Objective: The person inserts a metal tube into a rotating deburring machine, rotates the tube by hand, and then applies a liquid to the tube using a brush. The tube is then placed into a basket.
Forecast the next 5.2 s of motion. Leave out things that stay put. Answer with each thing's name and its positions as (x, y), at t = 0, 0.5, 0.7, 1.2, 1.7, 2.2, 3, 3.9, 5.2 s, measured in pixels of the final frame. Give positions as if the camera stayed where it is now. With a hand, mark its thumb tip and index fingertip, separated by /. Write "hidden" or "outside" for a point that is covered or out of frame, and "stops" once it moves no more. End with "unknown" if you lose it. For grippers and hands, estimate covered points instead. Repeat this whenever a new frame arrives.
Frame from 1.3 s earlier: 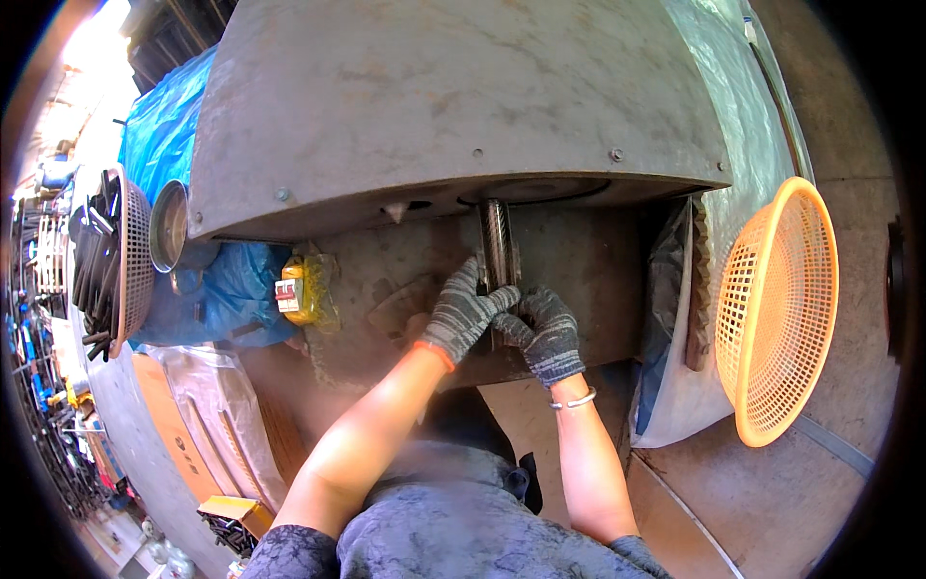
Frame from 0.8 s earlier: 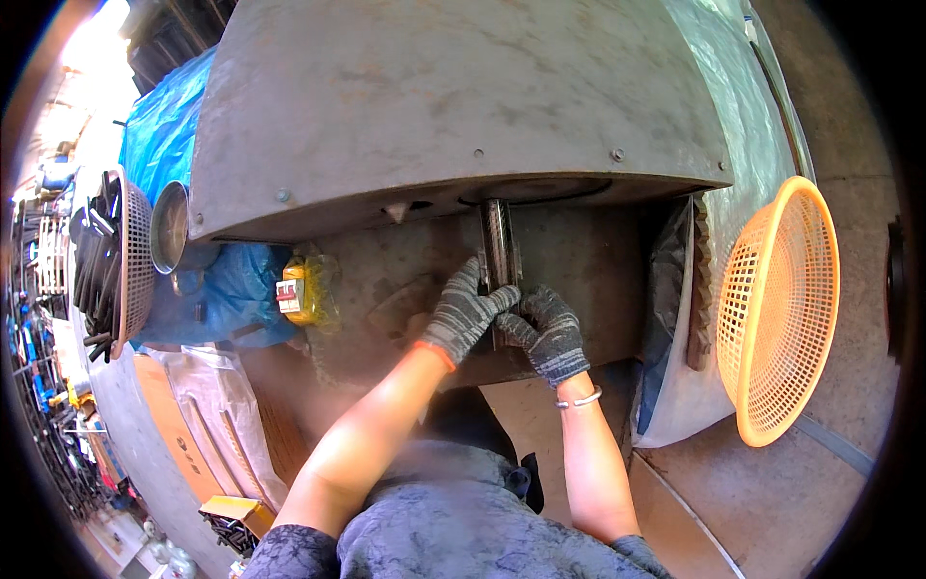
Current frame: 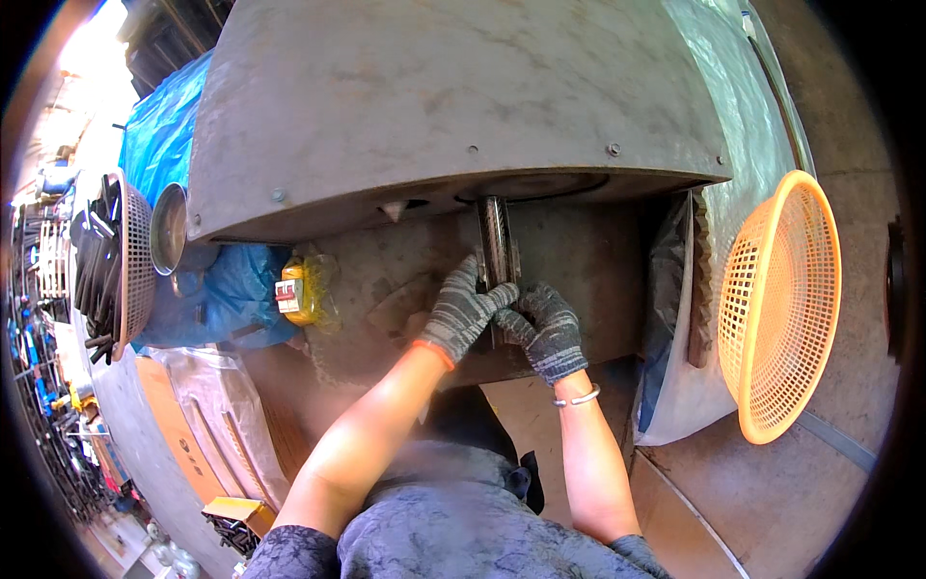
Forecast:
metal tube: (496, 262) (496, 260) (493, 260) (495, 259) (499, 268) (443, 298) (426, 267) (536, 247) (506, 334)
left hand: (515, 287)/(506, 263) (514, 288)/(507, 260) (515, 287)/(507, 261) (515, 286)/(503, 259) (509, 288)/(485, 259) (449, 287)/(456, 286) (424, 253)/(441, 256) (540, 245)/(549, 247) (504, 305)/(510, 274)
right hand: (496, 319)/(512, 309) (497, 317)/(512, 310) (494, 315)/(511, 309) (491, 320)/(518, 297) (504, 313)/(523, 292) (446, 360)/(455, 333) (424, 319)/(435, 288) (532, 294)/(537, 271) (503, 381)/(513, 368)

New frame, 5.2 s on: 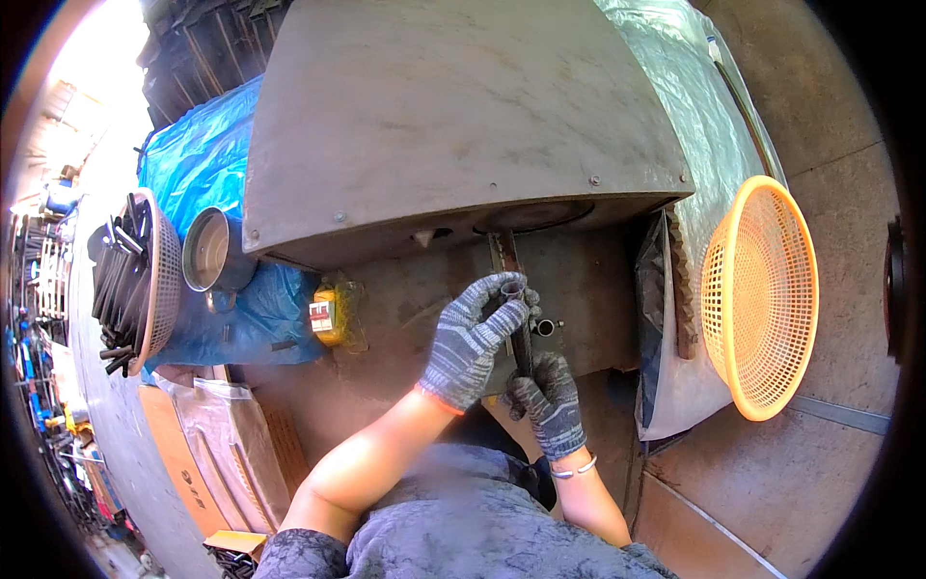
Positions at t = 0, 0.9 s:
metal tube: (519, 336) (489, 357)
left hand: (518, 307)/(521, 284) (485, 321)/(484, 297)
right hand: (519, 379)/(526, 369) (490, 397)/(494, 389)

